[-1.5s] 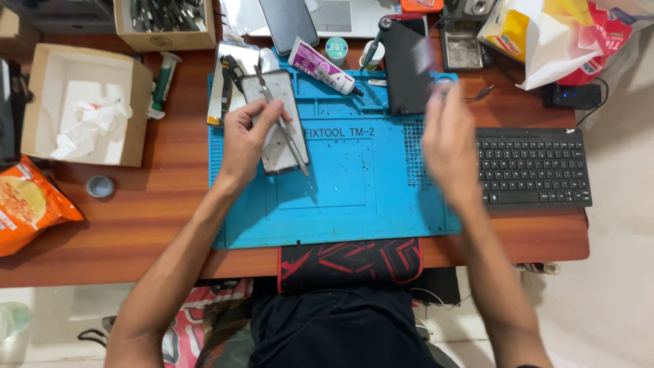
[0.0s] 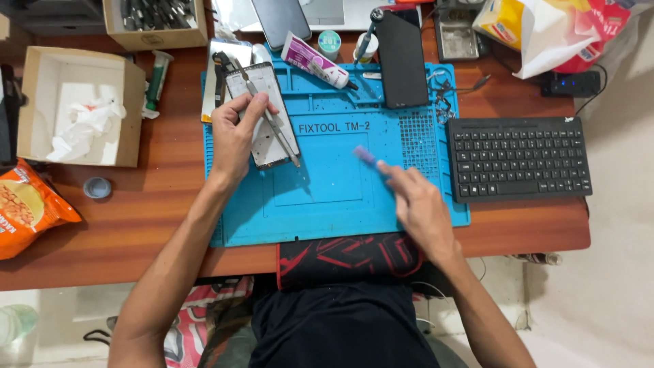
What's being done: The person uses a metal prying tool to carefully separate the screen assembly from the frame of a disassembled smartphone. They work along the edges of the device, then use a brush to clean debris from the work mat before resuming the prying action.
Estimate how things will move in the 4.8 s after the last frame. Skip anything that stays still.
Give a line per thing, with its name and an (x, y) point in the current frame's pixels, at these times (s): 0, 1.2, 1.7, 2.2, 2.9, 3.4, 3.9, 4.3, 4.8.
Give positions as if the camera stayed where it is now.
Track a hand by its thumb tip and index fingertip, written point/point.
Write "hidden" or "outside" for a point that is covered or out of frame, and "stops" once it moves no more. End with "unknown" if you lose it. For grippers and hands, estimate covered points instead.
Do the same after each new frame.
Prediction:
smartphone frame with grey inner plate: (263, 116) (252, 111) (253, 111) (257, 111) (258, 111) (241, 107) (231, 104) (234, 107) (238, 109)
metal prying tool: (270, 119) (259, 113) (261, 114) (264, 114) (263, 113) (249, 111) (240, 109) (242, 110) (245, 113)
purple toothbrush: (389, 176) (402, 191) (395, 173) (387, 192) (390, 160) (314, 194) (322, 199) (396, 165) (379, 164)
left hand: (266, 91)/(279, 114) (256, 83)/(269, 105) (256, 84)/(268, 107) (260, 87)/(273, 109) (259, 86)/(273, 109) (241, 82)/(255, 100) (223, 82)/(242, 96) (235, 79)/(250, 100) (239, 82)/(253, 104)
right hand: (397, 187)/(376, 170) (411, 203)/(392, 186) (403, 182)/(385, 164) (390, 201)/(372, 184) (397, 164)/(379, 150) (329, 208)/(301, 188) (335, 214)/(314, 184) (400, 178)/(384, 154) (383, 175)/(366, 156)

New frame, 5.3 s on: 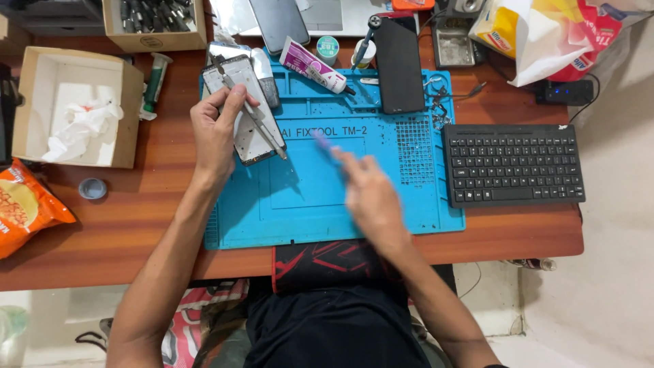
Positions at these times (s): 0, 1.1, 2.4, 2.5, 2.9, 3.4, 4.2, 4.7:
smartphone frame with grey inner plate: (244, 110) (246, 111) (256, 114) (256, 113) (258, 115) (259, 116) (258, 117) (265, 122)
metal prying tool: (251, 112) (254, 114) (263, 116) (263, 117) (264, 117) (265, 118) (265, 118) (276, 130)
purple toothbrush: (341, 164) (420, 157) (409, 167) (424, 165) (416, 164) (388, 150) (395, 137) (308, 98)
left hand: (246, 83)/(259, 105) (249, 84)/(262, 106) (258, 88)/(271, 111) (258, 88)/(271, 111) (260, 90)/(273, 112) (260, 90)/(273, 114) (263, 93)/(275, 115) (275, 102)/(285, 123)
right hand: (351, 177)/(327, 151) (420, 165)/(412, 145) (412, 175)/(400, 157) (426, 174)/(416, 153) (417, 173)/(408, 154) (389, 158)/(377, 140) (399, 155)/(385, 130) (320, 105)/(315, 96)

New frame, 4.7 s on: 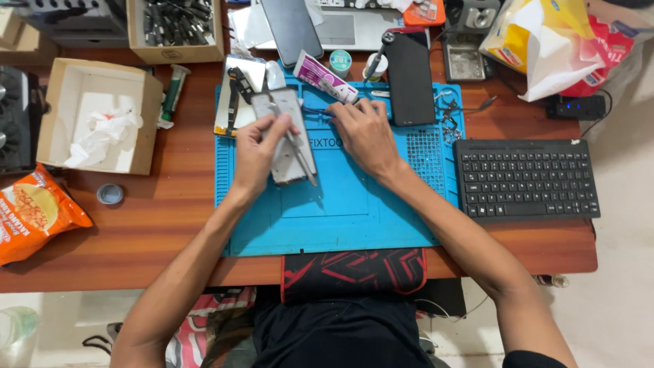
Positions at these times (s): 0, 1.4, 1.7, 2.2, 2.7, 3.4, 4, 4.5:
smartphone frame with grey inner plate: (284, 136) (324, 156) (326, 157) (323, 161) (322, 161) (302, 144) (309, 151) (320, 167)
metal prying tool: (294, 143) (391, 148) (376, 153) (378, 165) (371, 169) (377, 161) (369, 169) (385, 176)
left hand: (295, 117)/(303, 137) (328, 142)/(325, 120) (330, 141)/(321, 117) (328, 148)/(315, 124) (328, 147)/(315, 124) (308, 130)/(287, 106) (313, 135)/(297, 113) (327, 153)/(310, 113)
right hand: (335, 119)/(331, 110) (390, 123)/(369, 123) (355, 139)/(357, 133) (356, 143)/(363, 138) (353, 148)/(353, 149) (357, 138)/(361, 131) (347, 149)/(353, 152) (361, 156)/(366, 159)

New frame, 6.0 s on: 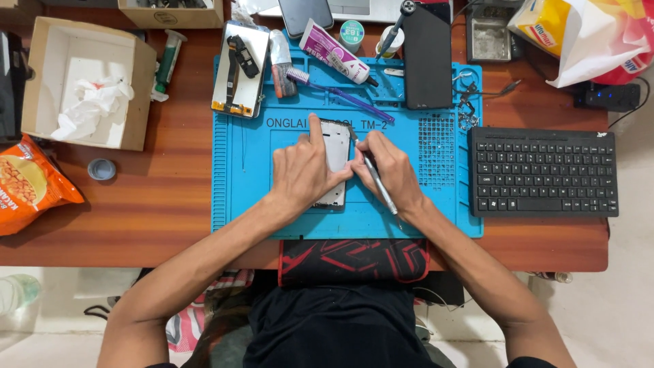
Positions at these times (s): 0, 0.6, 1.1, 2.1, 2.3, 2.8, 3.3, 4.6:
metal prying tool: (376, 178) (384, 177) (384, 176) (385, 180) (388, 178) (388, 176) stops
left hand: (357, 158)/(312, 114) (356, 158)/(313, 115) (340, 145)/(319, 119) (337, 144)/(332, 125) (334, 146)/(328, 124) (334, 144)/(329, 124) (330, 142)/(326, 126) (331, 137)/(317, 122)
right hand: (349, 155)/(359, 153) (360, 150)/(365, 152) stops

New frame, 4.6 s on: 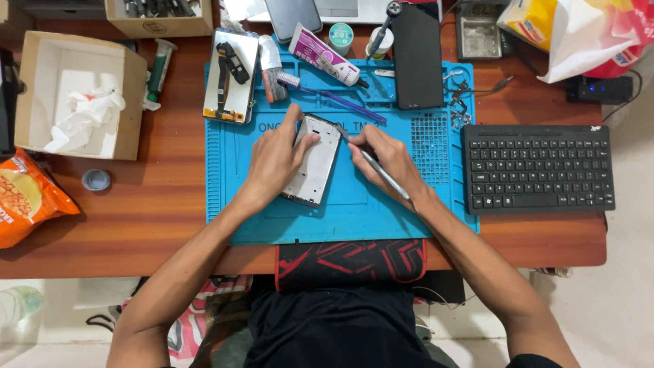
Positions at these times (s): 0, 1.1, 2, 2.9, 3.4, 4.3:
left hand: (319, 137)/(305, 122) (343, 161)/(310, 117) (348, 163)/(314, 116) (342, 159)/(315, 111) (343, 159)/(310, 114) (338, 161)/(315, 109)

